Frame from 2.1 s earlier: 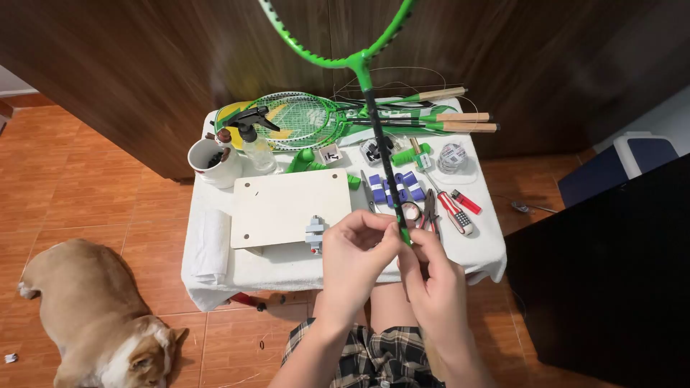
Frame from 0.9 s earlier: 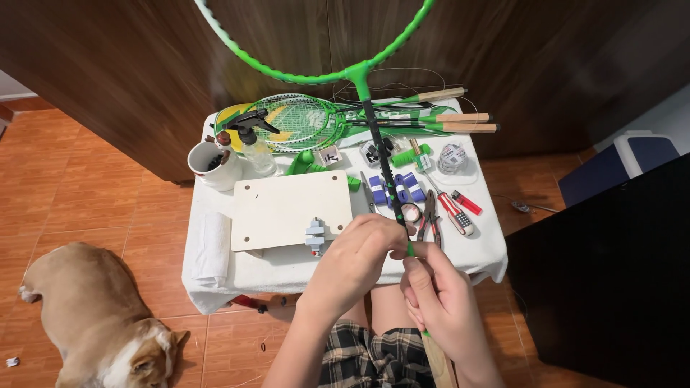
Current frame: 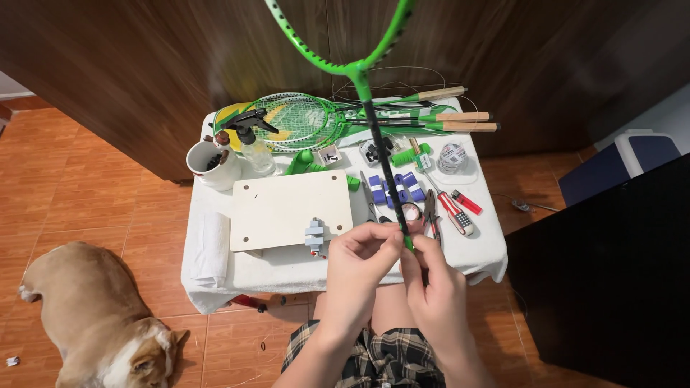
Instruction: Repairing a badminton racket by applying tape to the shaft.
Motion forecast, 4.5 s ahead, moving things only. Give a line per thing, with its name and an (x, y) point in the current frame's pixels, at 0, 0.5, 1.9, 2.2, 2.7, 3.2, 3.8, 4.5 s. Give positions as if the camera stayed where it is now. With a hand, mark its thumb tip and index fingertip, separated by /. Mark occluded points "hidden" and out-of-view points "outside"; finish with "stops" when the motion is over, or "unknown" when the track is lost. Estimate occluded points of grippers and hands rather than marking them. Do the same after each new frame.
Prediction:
right hand: (404, 252)/(409, 242) (406, 254)/(407, 242) (410, 257)/(394, 250) (410, 255)/(397, 251) (409, 259)/(394, 253) (411, 260)/(395, 247) (403, 256)/(404, 248) (415, 254)/(395, 247)

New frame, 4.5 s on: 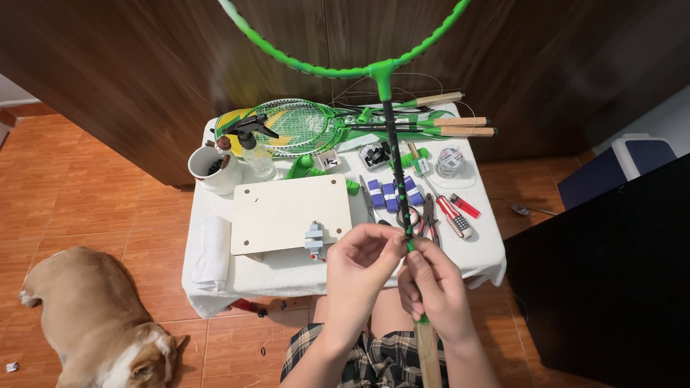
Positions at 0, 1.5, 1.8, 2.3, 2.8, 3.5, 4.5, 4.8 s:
green unstrung badminton racket: (397, 158) (398, 159) (389, 160) (405, 154) (405, 153) (394, 157) (383, 164) (389, 164)
left hand: (399, 240)/(400, 235) (401, 236)/(407, 228) (398, 234)/(401, 231) (402, 226)/(408, 230) (405, 225)/(410, 224) (399, 227)/(403, 228) stops
right hand: (415, 256)/(394, 248) (414, 252)/(399, 240) (408, 249)/(396, 236) (422, 241)/(401, 248) stops

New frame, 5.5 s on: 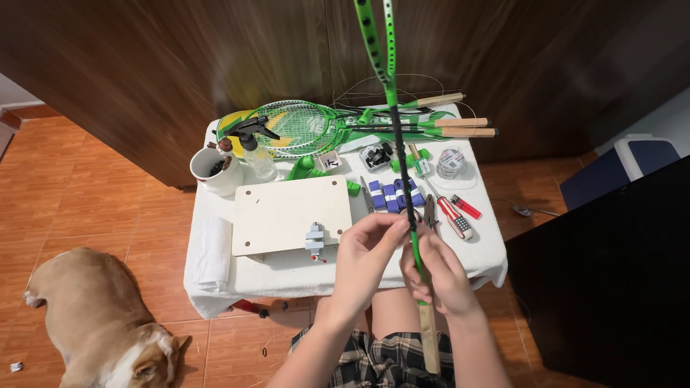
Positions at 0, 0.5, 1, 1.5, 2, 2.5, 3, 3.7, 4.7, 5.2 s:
green unstrung badminton racket: (401, 156) (389, 155) (397, 154) (388, 156) (426, 154) (433, 155) (427, 156) (420, 164) stops
scrap of black tape: hidden (390, 221) (392, 219) (396, 222) (387, 228) (378, 233) (359, 237) (355, 247) (355, 249) (351, 255)
left hand: (403, 225)/(409, 221) (389, 221)/(393, 222) (387, 223)/(397, 218) (392, 227)/(395, 223) (380, 225)/(385, 228) (376, 236)/(382, 225) (360, 239)/(381, 224) (353, 249)/(349, 248) (354, 253)/(349, 249) (342, 251)/(348, 245)
right hand: (424, 238)/(399, 235) (406, 242)/(392, 239) (414, 241)/(401, 247) (406, 246)/(392, 246) (439, 239)/(422, 262) (446, 235)/(425, 253) (445, 240)/(426, 260) (439, 243)/(422, 263) (443, 247)/(425, 266) (440, 245)/(420, 263)

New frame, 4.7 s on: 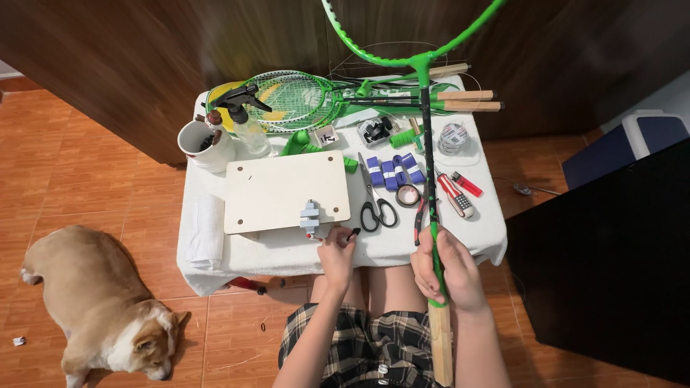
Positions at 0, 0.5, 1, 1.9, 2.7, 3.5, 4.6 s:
green unstrung badminton racket: (428, 148) (423, 149) (403, 148) (382, 118) (424, 110) (418, 121) (402, 122)
left hand: (353, 236)/(348, 232) (341, 235)/(346, 228) (382, 237)/(395, 219) (358, 264)/(357, 303) (376, 257)/(383, 269) (377, 256)/(364, 241) (372, 253)/(383, 264)
right hand: (446, 232)/(427, 251) (443, 230)/(422, 248) (420, 235)/(397, 250) (379, 202)/(374, 181) (405, 193)/(400, 182) (399, 186)/(401, 188) (396, 187)/(386, 187)

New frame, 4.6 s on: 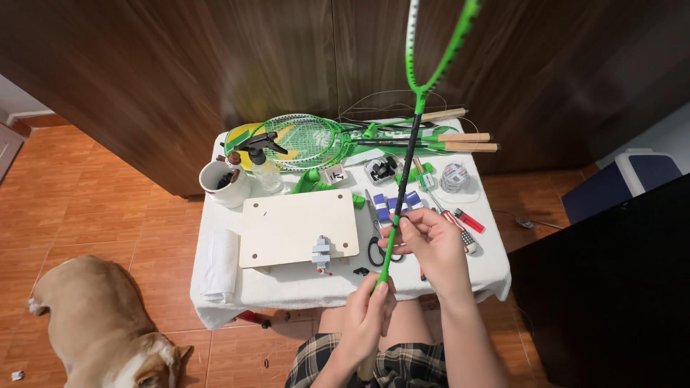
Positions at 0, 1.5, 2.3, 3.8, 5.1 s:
green unstrung badminton racket: (409, 162) (413, 161) (388, 168) (304, 178) (372, 163)
scrap of black tape: (403, 218) (409, 216) (396, 229) (365, 267) hidden
left hand: (382, 284)/(392, 295) (379, 267)/(390, 255) (378, 271)/(382, 304) (314, 263)/(329, 274) (389, 259)/(388, 255)
right hand: (404, 221)/(394, 221) (409, 221)/(397, 216) (405, 228)/(389, 227) (368, 267)/(367, 262) (396, 307)/(390, 277)

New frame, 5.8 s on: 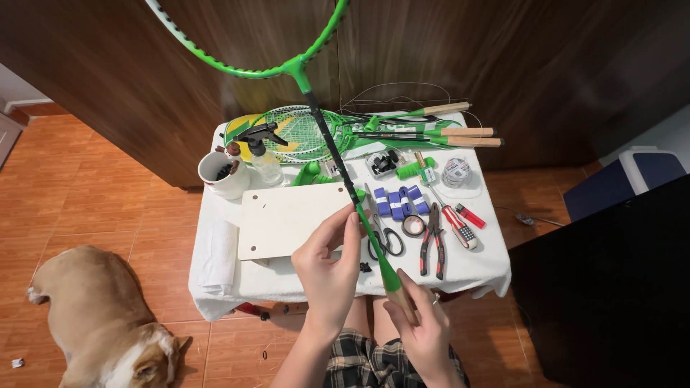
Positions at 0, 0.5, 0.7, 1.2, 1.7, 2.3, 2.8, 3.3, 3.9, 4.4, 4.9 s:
green unstrung badminton racket: (335, 154) (348, 155) (353, 155) (362, 153) (365, 152) (362, 155) (361, 156) (366, 156) (360, 160) (362, 160) (355, 162)
left hand: (355, 219)/(355, 201) (366, 215)/(357, 201) (367, 210)/(360, 194) (370, 209)/(369, 197) (369, 203)/(369, 196) (363, 200)/(363, 194) (365, 202)/(366, 197) (360, 198)/(357, 185) (372, 211)/(377, 205) (372, 210)/(377, 206) (371, 214)/(374, 212)
right hand: (387, 302)/(403, 272) (396, 302)/(413, 273) (399, 301)/(412, 272) (401, 305)/(410, 276) (404, 306)/(414, 278) (409, 310)/(408, 283) (409, 309)/(407, 283) (407, 311)/(416, 281) (401, 306)/(419, 276) stops

